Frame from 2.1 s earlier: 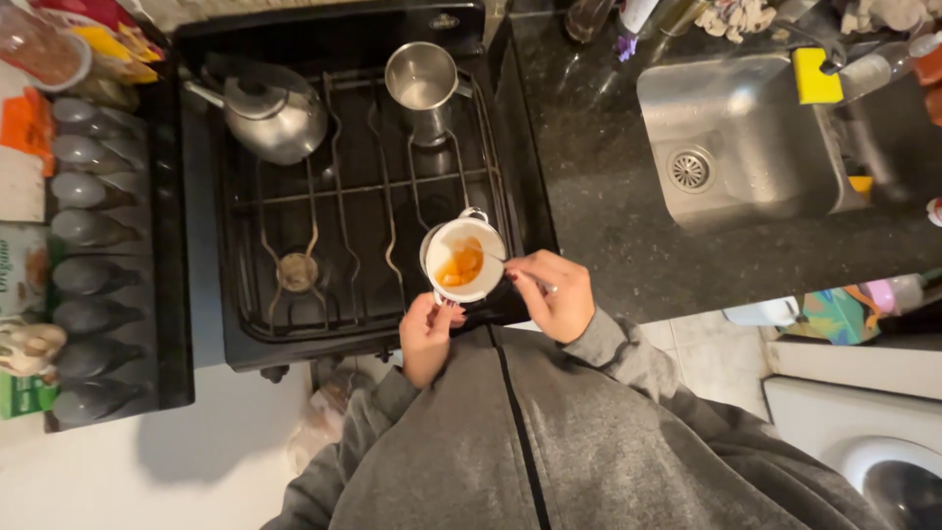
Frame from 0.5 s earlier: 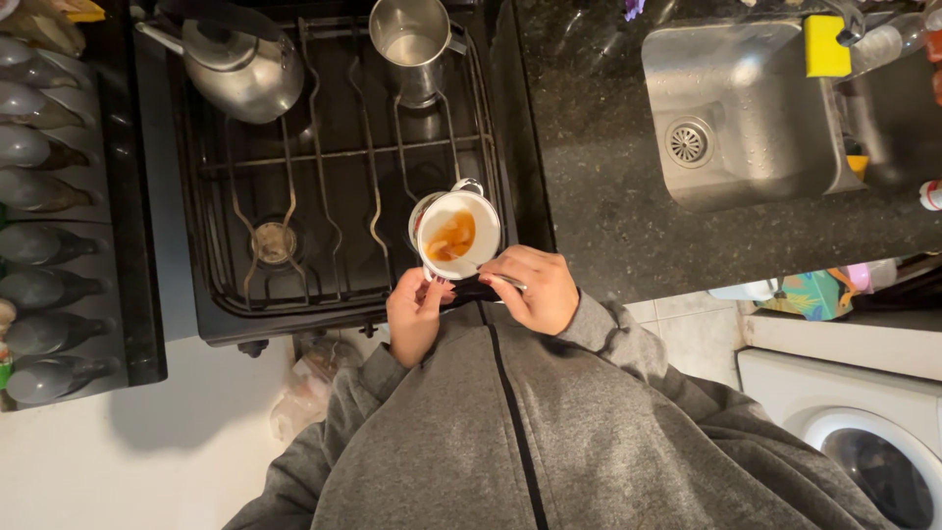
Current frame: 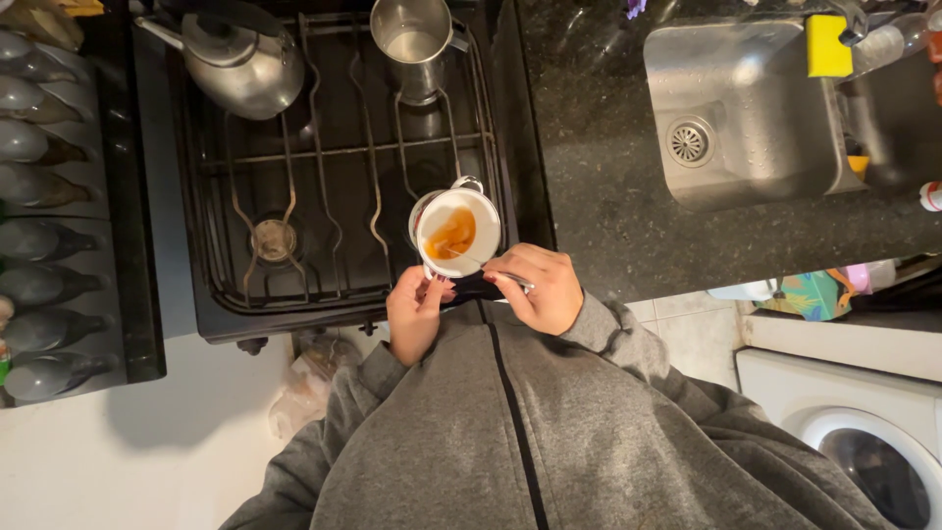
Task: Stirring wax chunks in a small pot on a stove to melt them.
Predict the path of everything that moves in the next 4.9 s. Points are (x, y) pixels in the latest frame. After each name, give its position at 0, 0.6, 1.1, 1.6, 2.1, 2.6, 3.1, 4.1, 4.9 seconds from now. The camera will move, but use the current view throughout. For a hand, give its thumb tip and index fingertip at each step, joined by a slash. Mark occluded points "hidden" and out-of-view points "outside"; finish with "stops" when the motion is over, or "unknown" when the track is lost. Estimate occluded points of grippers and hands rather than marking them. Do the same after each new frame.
metal table knife: (487, 268) (486, 266) (483, 267) (488, 256) (499, 243) (515, 225) (511, 230) (504, 214) (510, 211)
right hand: (495, 274)/(492, 270) (495, 272)/(491, 268) (492, 274)/(489, 270) (494, 266)/(490, 254) (507, 244)/(505, 244) (525, 209)/(525, 213) (532, 215)/(522, 223) (523, 196)/(513, 205) (528, 192)/(520, 201)

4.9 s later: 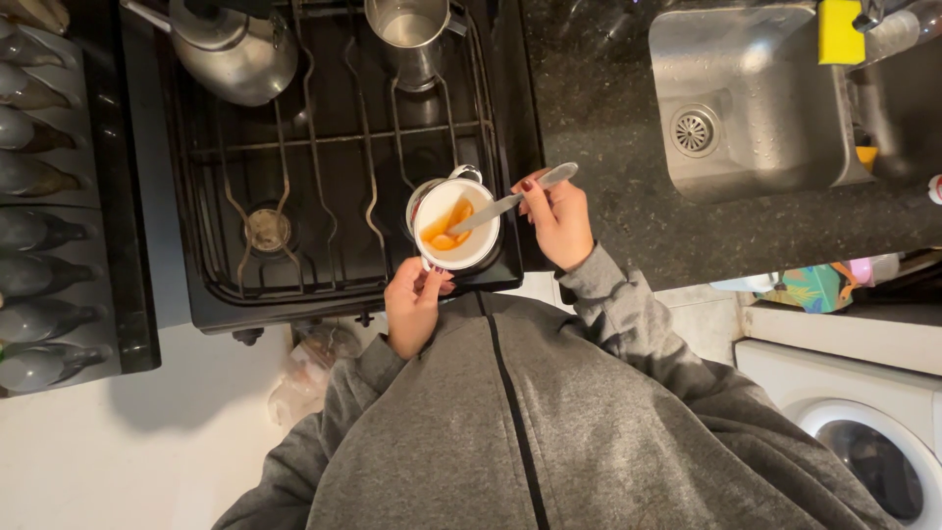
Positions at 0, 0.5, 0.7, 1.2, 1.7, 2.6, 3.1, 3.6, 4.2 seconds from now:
metal table knife: (511, 202) (504, 210) (512, 209) (510, 205) (508, 210) (495, 232) stops
right hand: (529, 182)/(520, 191) (522, 191)/(512, 201) (532, 190)/(523, 201) (526, 188)/(518, 197) (526, 191)/(516, 202) (500, 230)/(497, 230) (495, 237)/(493, 235) stops

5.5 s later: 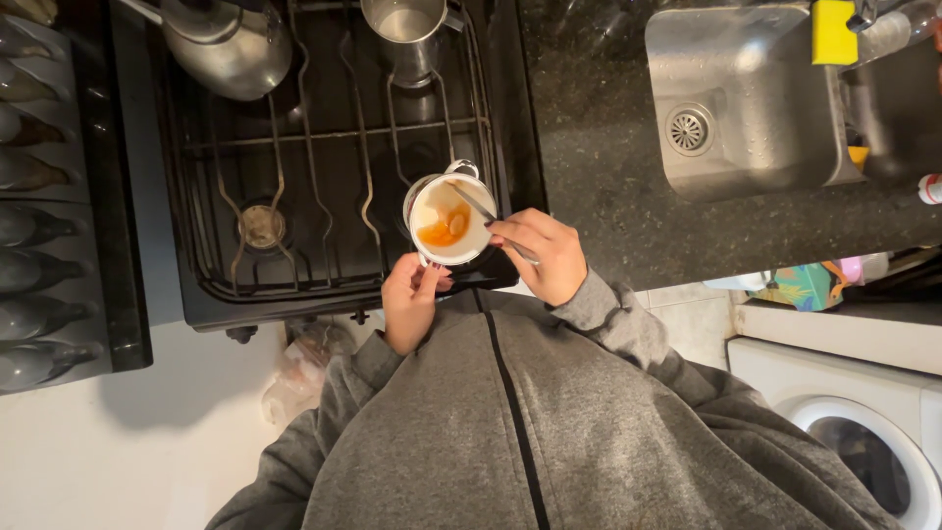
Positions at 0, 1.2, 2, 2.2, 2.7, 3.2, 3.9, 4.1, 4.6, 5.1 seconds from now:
small white enamel pot: (452, 219) (453, 219) (453, 221) (446, 215) (433, 206) stops
metal table knife: (490, 219) (492, 243) (498, 242) (499, 233) (496, 224) (483, 235) (467, 238) (466, 230) (480, 219) (477, 225)
right hand: (504, 243)/(494, 227) (498, 247)/(495, 241) (502, 244)/(497, 238) (513, 237)/(503, 233) (512, 232)/(503, 224) (489, 242)/(485, 233) (470, 246)/(464, 236) (474, 243)/(470, 231) (488, 239)/(483, 224) (487, 246)/(480, 231)

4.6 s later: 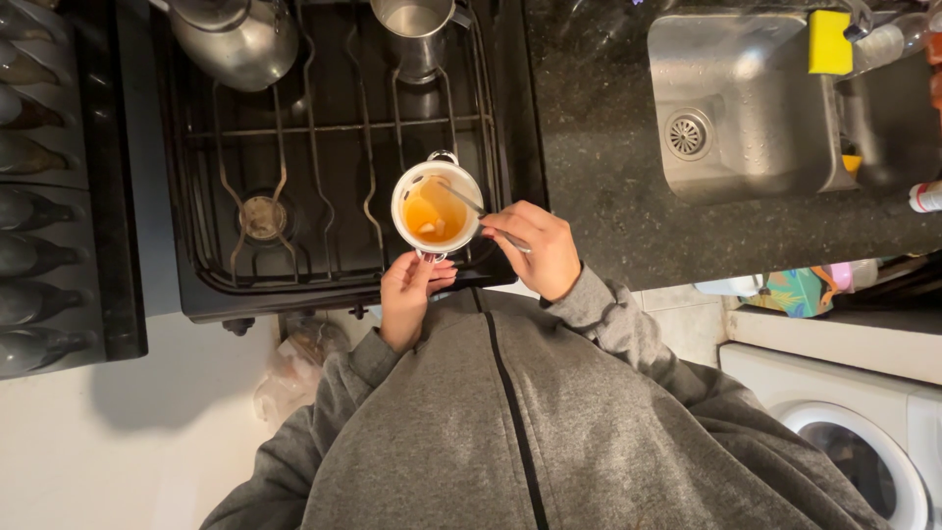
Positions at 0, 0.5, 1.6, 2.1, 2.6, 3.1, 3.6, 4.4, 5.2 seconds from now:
metal table knife: (484, 215) (481, 221) (479, 228) (479, 228) (474, 231) (472, 235) (481, 225) (479, 209) (483, 212)
right hand: (491, 235)/(487, 220) (489, 242)/(484, 227) (488, 250)/(481, 232) (488, 249)/(481, 232) (483, 253)/(477, 236) (481, 256)/(475, 239) (494, 243)/(486, 227) (488, 232)/(480, 216) (489, 234)/(484, 217)

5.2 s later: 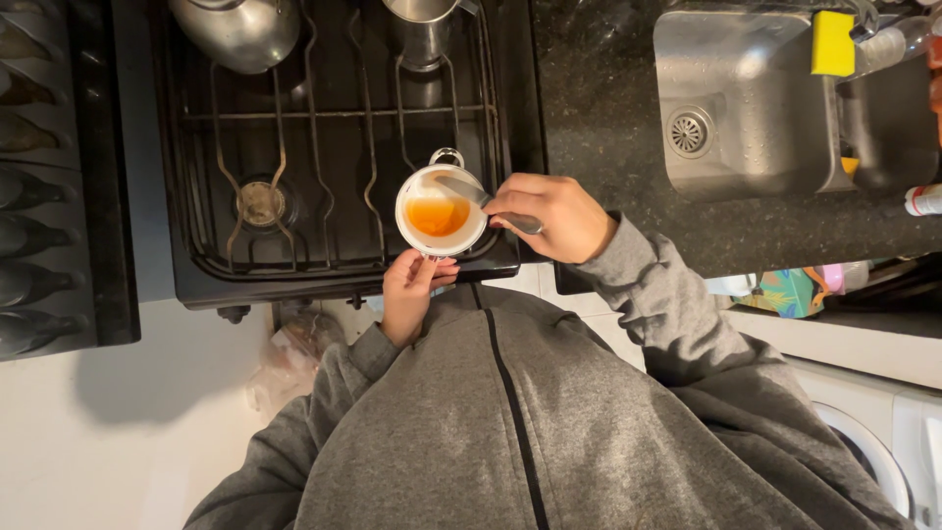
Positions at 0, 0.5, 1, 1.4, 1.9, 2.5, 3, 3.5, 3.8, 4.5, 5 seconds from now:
metal table knife: (487, 205) (479, 205) (470, 208) (475, 210) (468, 212) (495, 203) (496, 225) (483, 237) (492, 234) (485, 224) (481, 227)
right hand: (493, 227)/(488, 209) (486, 229)/(482, 214) (477, 233)/(474, 216) (480, 234)/(476, 219) (473, 234)/(470, 217) (507, 219)/(498, 207) (503, 238)/(497, 227) (493, 244)/(486, 236) (498, 237)/(492, 234) (488, 225)/(489, 224) (479, 224)/(481, 227)

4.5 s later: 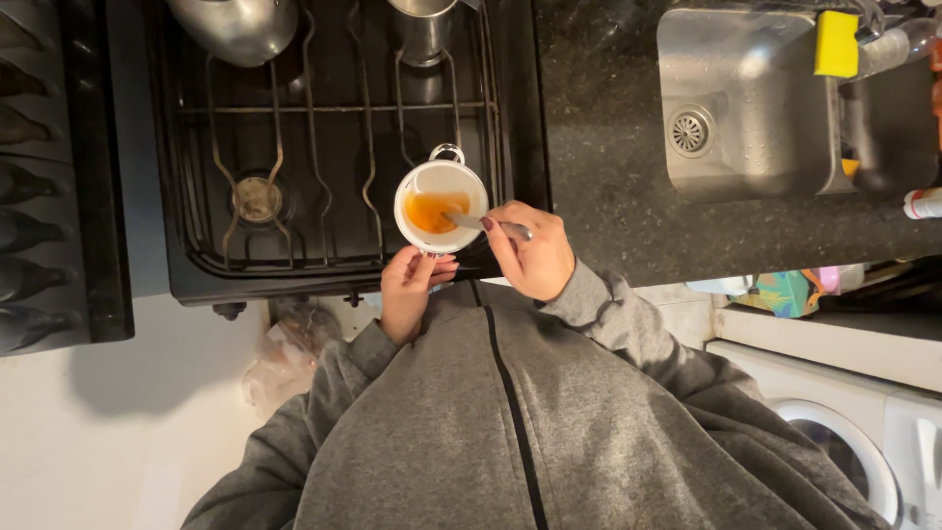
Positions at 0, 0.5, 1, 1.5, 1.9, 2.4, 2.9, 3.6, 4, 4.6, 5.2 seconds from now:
metal table knife: (486, 225) (481, 228) (484, 222) (480, 221) (475, 233) (473, 246) (484, 223) (481, 237) (482, 222) (482, 226) (484, 218)
right hand: (488, 226)/(489, 225) (479, 225)/(482, 228) (489, 212)/(489, 215) (487, 218)/(479, 220) (480, 230)/(473, 228) (483, 243)/(478, 246) (495, 233)/(486, 221) (485, 243)/(479, 234) (485, 237)/(481, 226) (483, 235)/(479, 226) (488, 216)/(488, 216)

